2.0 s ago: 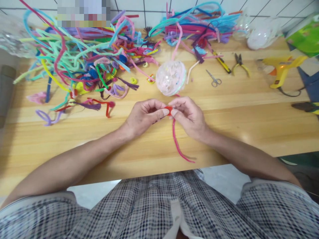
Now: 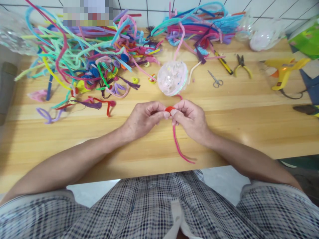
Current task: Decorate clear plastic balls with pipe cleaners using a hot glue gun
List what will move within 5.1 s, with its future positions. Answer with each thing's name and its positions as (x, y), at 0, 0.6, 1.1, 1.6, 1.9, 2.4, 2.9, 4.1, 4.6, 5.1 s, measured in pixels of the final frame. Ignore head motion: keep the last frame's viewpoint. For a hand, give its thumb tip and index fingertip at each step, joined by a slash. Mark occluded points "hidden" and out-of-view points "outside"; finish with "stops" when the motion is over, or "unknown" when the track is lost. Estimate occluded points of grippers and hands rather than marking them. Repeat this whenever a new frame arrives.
red pipe cleaner ornament with dark tassel: (169, 110) (170, 111) (171, 107) (170, 111) (171, 107) (171, 111) (147, 81) (33, 92) stops
left hand: (176, 115)/(167, 118) (175, 109)/(166, 114) (174, 110)/(167, 112) (172, 113)/(165, 114) (177, 114)/(166, 114) (177, 117)/(165, 118) (151, 78)/(138, 83) (32, 79)/(21, 78) (157, 100)/(159, 87) unknown
right hand: (167, 111)/(172, 114) (165, 112)/(171, 113) (168, 108)/(174, 111) (167, 109)/(175, 113) (168, 108)/(175, 110) (168, 111)/(173, 115) (170, 108)/(172, 108) (173, 107)/(175, 108) (190, 83)/(194, 80) (187, 90)/(190, 83)

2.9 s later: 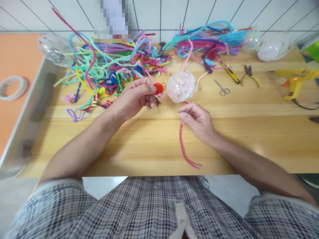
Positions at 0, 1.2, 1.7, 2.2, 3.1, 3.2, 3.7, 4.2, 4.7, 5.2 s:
red pipe cleaner ornament with dark tassel: (158, 89) (66, 96) stops
teal pipe cleaner ornament with dark tassel: (144, 91) (144, 91) (144, 91) (144, 91) (144, 91) (144, 91) (141, 91) (138, 88) (133, 81) (128, 84)
twisted green and pink pipe cleaners: (120, 81) (120, 81) (120, 81) (120, 81) (120, 81) (120, 81) (122, 81) (125, 80) (118, 72) (128, 83)
left hand: (162, 87)/(151, 91) (67, 86)/(60, 85) (166, 105)/(167, 94) unknown
right hand: (177, 113)/(179, 114) (180, 113)/(182, 114) (197, 91)/(201, 89) (194, 97)/(196, 91) (195, 97)/(197, 91) (194, 97)/(196, 92) (193, 97)/(197, 91) (193, 98)/(196, 92) (194, 99)/(195, 93) (184, 104)/(183, 99)

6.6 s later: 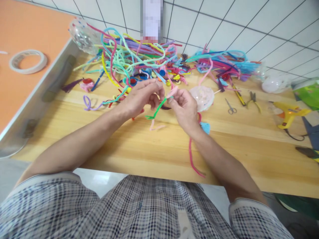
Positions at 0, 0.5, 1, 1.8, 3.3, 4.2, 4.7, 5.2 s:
teal pipe cleaner ornament with dark tassel: (164, 104) (165, 104) (165, 104) (173, 120) (180, 102) (61, 99) stops
twisted green and pink pipe cleaners: (160, 105) (153, 95) (156, 99) (158, 115) hidden (168, 107) stops
yellow pipe cleaner ornament with dark tassel: hidden hidden hidden hidden hidden (181, 76) (179, 75) outside
left hand: (165, 88)/(161, 95) (171, 94)/(163, 101) (171, 97)/(162, 106) (179, 111)/(167, 118) (190, 112)/(174, 121) (163, 71)/(165, 75) (169, 79)/(168, 79) (181, 13)/(173, 12)
right hand: (166, 97)/(168, 98) (162, 97)/(167, 99) (162, 102)/(165, 101) (173, 115)/(178, 122) (188, 104)/(176, 97) (171, 127)/(168, 129) (170, 128)/(168, 131) (173, 123)/(170, 126)

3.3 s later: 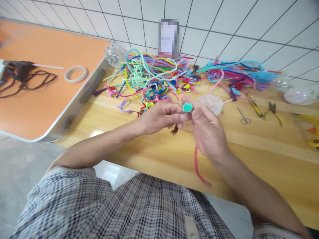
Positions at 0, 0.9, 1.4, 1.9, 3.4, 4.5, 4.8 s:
teal pipe cleaner ornament with dark tassel: (186, 108) (92, 102) stops
yellow pipe cleaner ornament with dark tassel: hidden (189, 85) (189, 84) (189, 12) hidden hidden hidden
dark purple tassel with cord: hidden (196, 68) (196, 68) (196, 68) (196, 68) (202, 56) (204, 51)
left hand: (193, 117)/(179, 125) (173, 81)/(175, 84) (180, 88)/(179, 87) (190, 37)/(184, 36) unknown
right hand: (191, 110)/(182, 104) (177, 131)/(174, 132) (177, 132)/(174, 135) (179, 127)/(176, 130) (179, 128)/(177, 120) (177, 130)/(173, 132) (177, 130)/(173, 132)

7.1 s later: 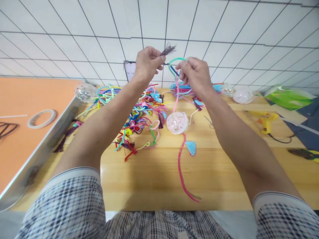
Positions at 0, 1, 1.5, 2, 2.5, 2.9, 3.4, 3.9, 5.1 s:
long teal pipe cleaner: (177, 60) (194, 43) (190, 43) (184, 66) (172, 135) (190, 117) (173, 97) (176, 147) (171, 96)
dark purple tassel with cord: (167, 52) (170, 75) (172, 85) (167, 119) (142, 151) (153, 142) (136, 126) (145, 135) (145, 138)
right hand: (177, 56)/(177, 69) (199, 39)/(193, 51) (198, 42)/(187, 62) (198, 71)/(196, 92) (183, 142)/(183, 148) (207, 107)/(207, 112) (182, 101)/(186, 106) (157, 128)/(162, 131) (154, 125)/(160, 130)

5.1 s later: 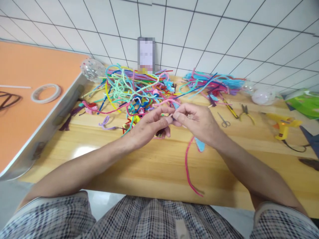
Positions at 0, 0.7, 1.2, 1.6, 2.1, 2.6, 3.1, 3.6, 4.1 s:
dark purple tassel with cord: (163, 127) (172, 128) (177, 129) (178, 129) (98, 101) (71, 118) (88, 113) (118, 105) hidden
frayed dark tassel with loop: (173, 86) (173, 86) (173, 86) (173, 86) (173, 86) (173, 86) (173, 86) (181, 69) (194, 38)
left hand: (180, 120)/(175, 115) (176, 129)/(177, 130) (185, 130)/(177, 134) (183, 131)/(175, 134) (111, 90)/(104, 96) (80, 107)/(76, 113) (167, 80)/(169, 82) unknown
right hand: (171, 114)/(175, 121) (182, 126)/(178, 129) (187, 124)/(187, 129) (190, 117)/(187, 121) (186, 122)/(188, 123) (188, 120)/(193, 121) (203, 106)/(205, 110) (212, 101)/(212, 107) (204, 99)/(206, 101)

